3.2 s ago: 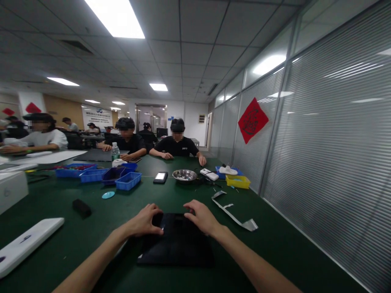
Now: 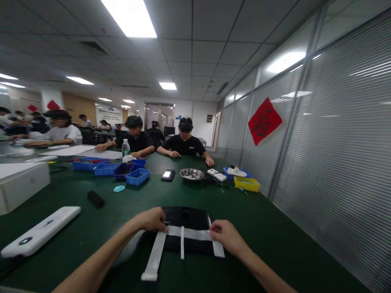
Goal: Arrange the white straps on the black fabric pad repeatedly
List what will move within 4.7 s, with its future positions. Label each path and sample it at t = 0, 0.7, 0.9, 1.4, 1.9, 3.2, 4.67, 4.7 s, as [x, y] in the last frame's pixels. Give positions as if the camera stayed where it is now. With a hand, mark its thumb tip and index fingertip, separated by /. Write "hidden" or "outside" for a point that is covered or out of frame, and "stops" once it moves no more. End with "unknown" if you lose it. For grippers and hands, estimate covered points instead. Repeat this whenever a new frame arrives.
left hand: [167, 231]/[160, 230] [168, 233]/[177, 234] [169, 233]/[178, 236] [170, 232]/[179, 236] [171, 231]/[178, 235] [170, 232]/[173, 233] [172, 232]/[186, 231] [172, 232]/[186, 231]
right hand: [210, 232]/[209, 233] [210, 234]/[207, 234] [204, 235]/[195, 238] [183, 241]/[182, 242] [186, 267]/[181, 246] [200, 235]/[198, 241] [180, 270]/[179, 246] [181, 272]/[179, 246]

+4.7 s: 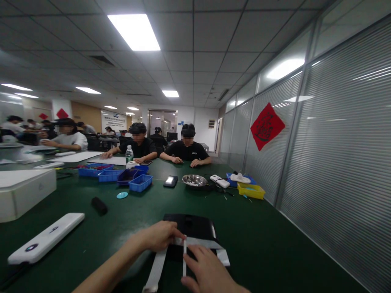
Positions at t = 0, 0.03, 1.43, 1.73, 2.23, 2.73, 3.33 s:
black rectangular pad: [189, 234] [189, 234] [185, 239] [186, 238] [186, 239] [189, 234] [261, 223]
white branched strap: [185, 241] [185, 241] [185, 238] [185, 238] [185, 238] [185, 238] [251, 213]
left hand: [174, 241]/[188, 240] [174, 241]/[188, 240] [145, 211]/[148, 211] stops
right hand: [182, 282]/[181, 256] [183, 284]/[181, 257] [198, 226]/[192, 220] [191, 223]/[186, 217] [190, 221]/[186, 218] [193, 217]/[189, 213] [265, 213]/[264, 216]

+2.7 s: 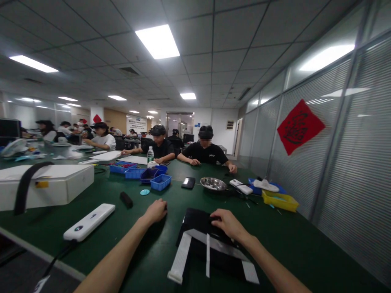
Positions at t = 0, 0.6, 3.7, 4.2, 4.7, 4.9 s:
black rectangular pad: [210, 239] [296, 241] [350, 275] stops
white branched strap: [208, 240] [282, 227] [318, 255] stops
right hand: [214, 222]/[209, 218] [301, 230]/[300, 233] unknown

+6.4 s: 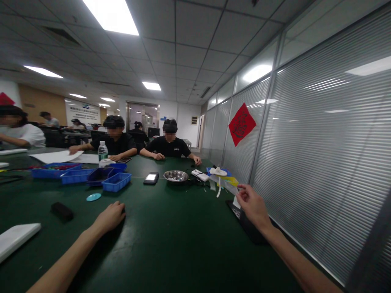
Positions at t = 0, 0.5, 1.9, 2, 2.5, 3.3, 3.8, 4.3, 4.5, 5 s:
black rectangular pad: [252, 225] [252, 225] [227, 206] [213, 209] [166, 231] [164, 230] stops
white branched strap: [222, 181] [205, 211] stops
right hand: [237, 193]/[236, 187] [219, 232]/[214, 225] [231, 190]/[230, 188] [215, 191]/[213, 189] [169, 214]/[167, 211] [167, 215]/[164, 210] [199, 218]/[198, 211] [174, 213]/[173, 206] [195, 217]/[195, 212] [215, 225]/[215, 227]

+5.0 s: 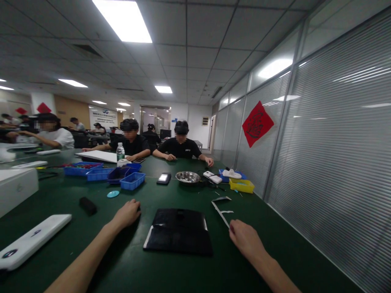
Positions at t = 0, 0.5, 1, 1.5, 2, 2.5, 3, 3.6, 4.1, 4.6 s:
white branched strap: [221, 214] [204, 190] [172, 215] [172, 232] [174, 235] stops
left hand: [139, 212]/[140, 210] [146, 190]/[148, 189] [164, 212]/[162, 219] [160, 230]/[159, 228] [161, 233]/[157, 232] [161, 234]/[156, 233] [162, 236]/[171, 235] [166, 237]/[174, 236] stops
right hand: [231, 231]/[230, 233] [228, 211]/[225, 211] [204, 221]/[202, 224] [204, 232]/[202, 234] [204, 232]/[201, 235] [204, 233]/[201, 235] [204, 236]/[202, 237] [176, 240]/[173, 246] [175, 254]/[171, 248] [175, 254]/[170, 246]

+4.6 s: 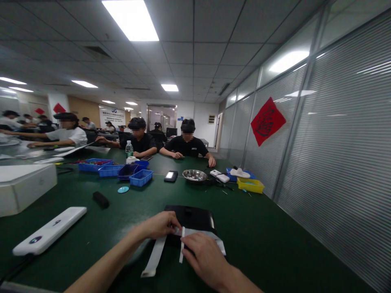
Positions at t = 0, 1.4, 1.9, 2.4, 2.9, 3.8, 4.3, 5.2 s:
black rectangular pad: [188, 225] [188, 225] [188, 225] [188, 225] [188, 229] [221, 216] [287, 232] [288, 233]
white branched strap: [183, 232] [184, 232] [184, 232] [184, 232] [184, 232] [210, 209] [271, 220] [271, 224]
left hand: [176, 233]/[183, 232] [172, 231]/[173, 231] [166, 230]/[169, 230] [164, 223]/[165, 225] [143, 205]/[143, 203] stops
right hand: [184, 250]/[179, 242] [213, 238]/[209, 238] [213, 239]/[210, 237] [213, 235]/[211, 236] [200, 218]/[195, 210] [223, 203]/[222, 203] [291, 219]/[291, 224] [300, 245]/[306, 253]

